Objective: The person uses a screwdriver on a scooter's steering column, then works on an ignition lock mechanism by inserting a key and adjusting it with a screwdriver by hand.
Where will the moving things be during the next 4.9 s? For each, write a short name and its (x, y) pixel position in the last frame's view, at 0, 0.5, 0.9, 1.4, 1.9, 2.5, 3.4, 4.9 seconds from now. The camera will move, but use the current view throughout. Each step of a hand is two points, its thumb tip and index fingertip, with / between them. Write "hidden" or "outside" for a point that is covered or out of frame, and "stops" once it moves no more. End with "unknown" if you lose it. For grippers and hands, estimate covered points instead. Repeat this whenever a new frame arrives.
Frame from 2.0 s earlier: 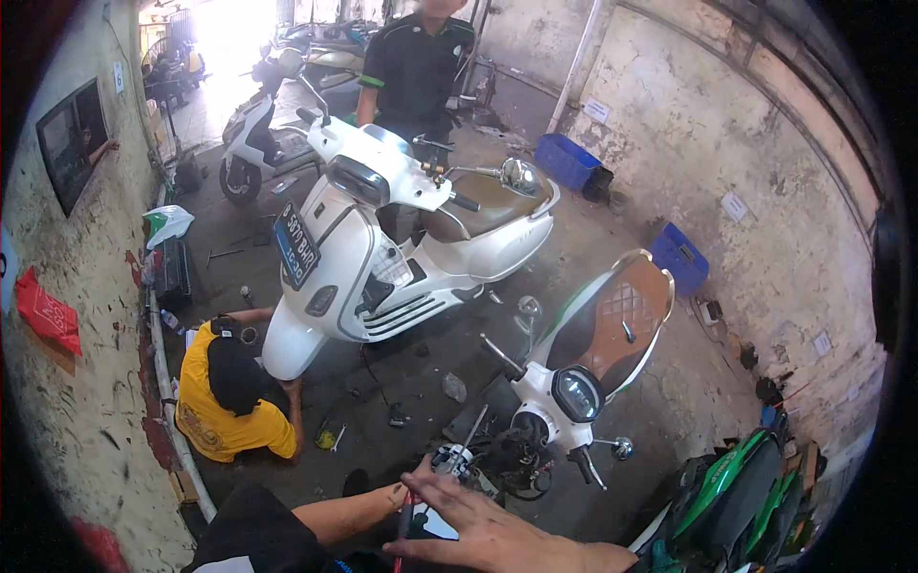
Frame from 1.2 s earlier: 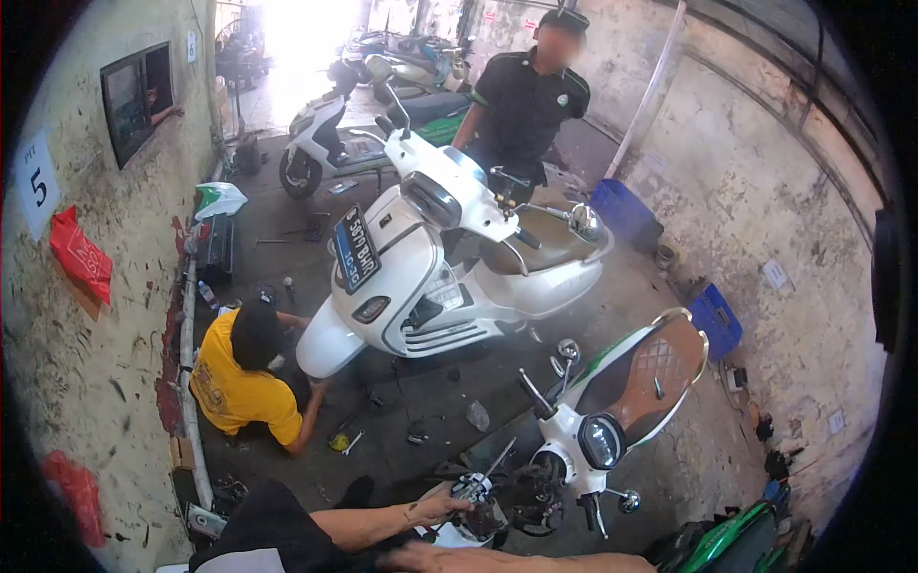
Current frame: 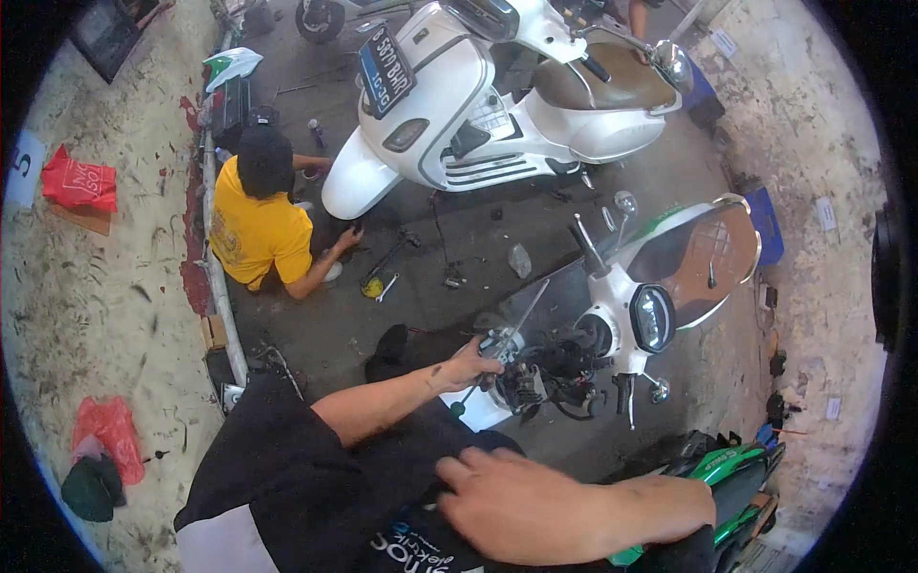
right hand: (467, 525)/(472, 507) (448, 496)/(464, 490) (451, 513)/(456, 509) (458, 519)/(443, 498) (529, 509)/(536, 502) (509, 502)/(510, 499) (474, 512)/(469, 497) (510, 516)/(515, 511)

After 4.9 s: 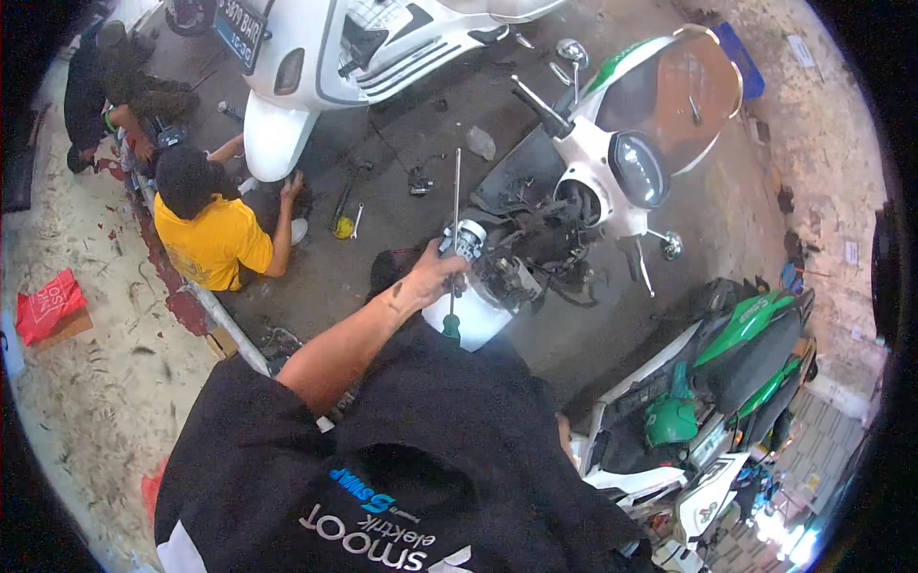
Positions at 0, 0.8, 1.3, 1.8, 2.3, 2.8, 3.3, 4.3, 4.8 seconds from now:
long green-handled screwdriver: (455, 255) (411, 216) (408, 229) (392, 222) (401, 219) (415, 230) (401, 236) (400, 228) (417, 222)
silver ignition lock assembly: (465, 241) (421, 197) (409, 208) (396, 201) (399, 198) (416, 207) (406, 209) (414, 210) (427, 210)
left hand: (467, 263)/(457, 239) (423, 216)/(415, 199) (420, 218)/(419, 204) (407, 225)/(406, 214) (411, 208)/(405, 197) (423, 222)/(422, 211) (411, 222)/(409, 214) (414, 226)/(413, 216) (424, 230)/(423, 217)
right hand: (552, 414)/(555, 406) (545, 414)/(546, 405) (540, 368)/(543, 361) (542, 395)/(542, 386) (559, 402)/(561, 390) (437, 487)/(400, 453) (581, 545)/(547, 497) (572, 545)/(548, 503) outside

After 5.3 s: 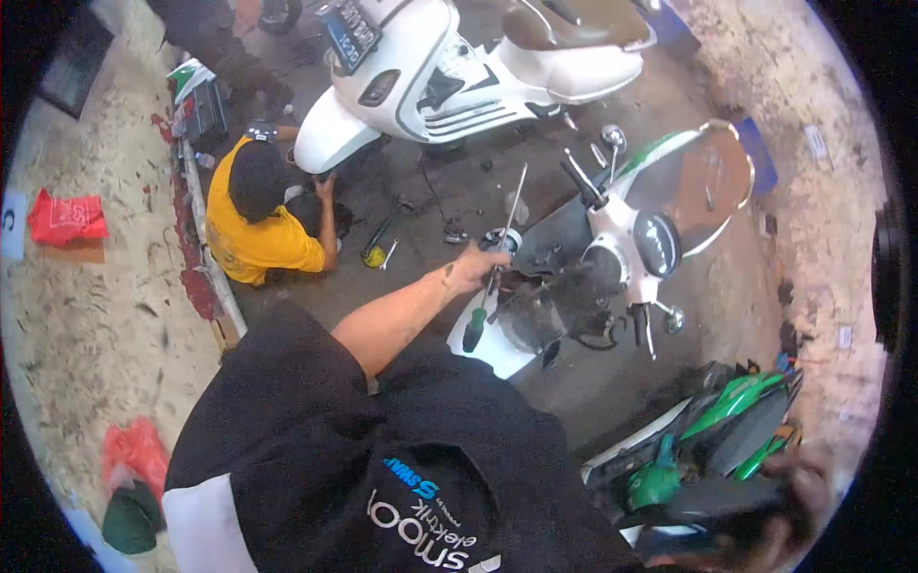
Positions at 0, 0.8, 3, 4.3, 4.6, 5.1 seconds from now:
long green-handled screwdriver: (495, 264) (495, 247) (513, 265) (464, 308) (437, 334) (430, 370)
silver ignition lock assembly: (499, 245) (501, 237) (512, 259) (465, 294) (447, 322) (461, 338)
small red tester screwdriver: hidden hidden hidden (400, 265) (400, 265) (427, 233)
left hand: (507, 259)/(506, 249) (502, 254)/(493, 236) (518, 270)/(500, 256) (471, 310)/(460, 290) (455, 328)/(447, 315) (445, 360)/(426, 347)

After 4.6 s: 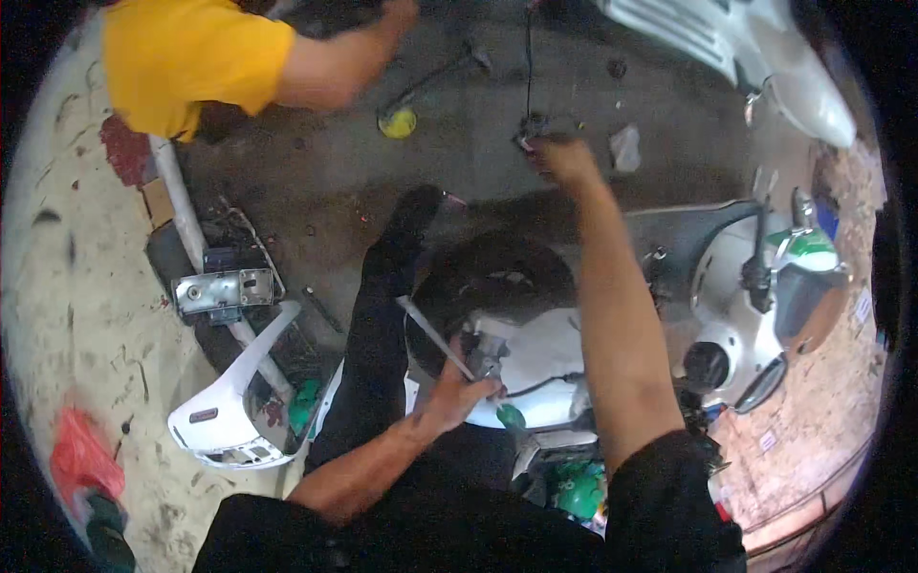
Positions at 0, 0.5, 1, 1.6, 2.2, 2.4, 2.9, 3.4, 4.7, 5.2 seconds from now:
long green-handled screwdriver: (465, 370) (435, 409) (488, 370) (574, 387) (558, 395) (564, 401) (593, 376) (589, 352) (595, 358) (598, 364)
silver ignition lock assembly: (486, 354) (490, 358) (504, 352) (590, 369) (588, 380) (594, 387) (613, 363) (607, 338) (614, 343) (615, 351)
small red tester screwdriver: (453, 199) (550, 208) (696, 234) outside outside outside outside outside outside outside
left hand: (501, 381)/(487, 331) (459, 392)/(430, 340) (514, 386)/(502, 336) (594, 405)/(577, 348) (577, 398)/(576, 380) (584, 402)/(581, 388) (607, 383)/(611, 365) (608, 382)/(589, 319) (613, 385)/(593, 320) (608, 378)/(609, 352)
right hand: (531, 145)/(534, 147) (459, 200)/(468, 192) (723, 280)/(695, 244) unknown

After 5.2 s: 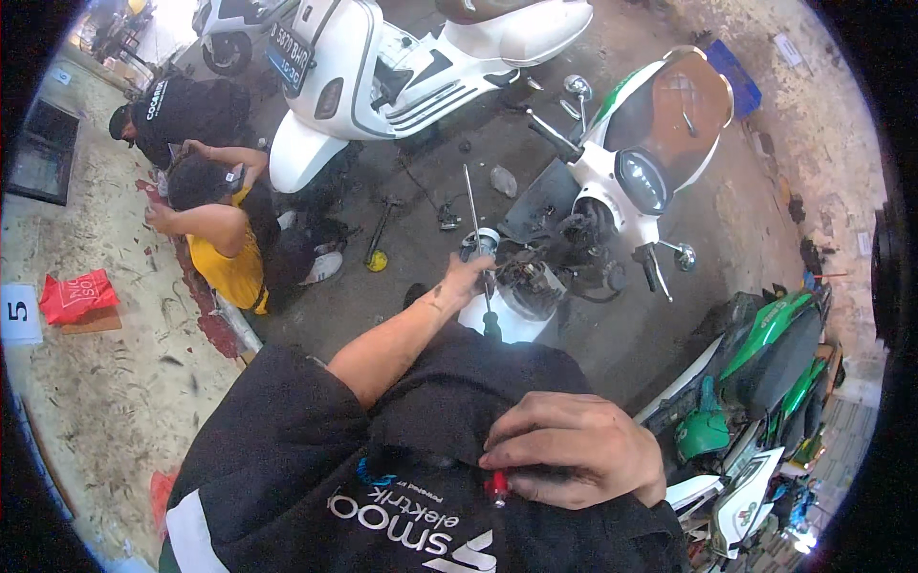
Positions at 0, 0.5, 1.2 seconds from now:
long green-handled screwdriver: (480, 258) (474, 260) (452, 287)
silver ignition lock assembly: (480, 245) (474, 245) (458, 262)
left hand: (489, 259)/(487, 250) (488, 258)/(483, 250) (460, 274)/(457, 266)
right hand: (517, 482)/(486, 454) (508, 463)/(477, 442) (602, 308)/(601, 304)

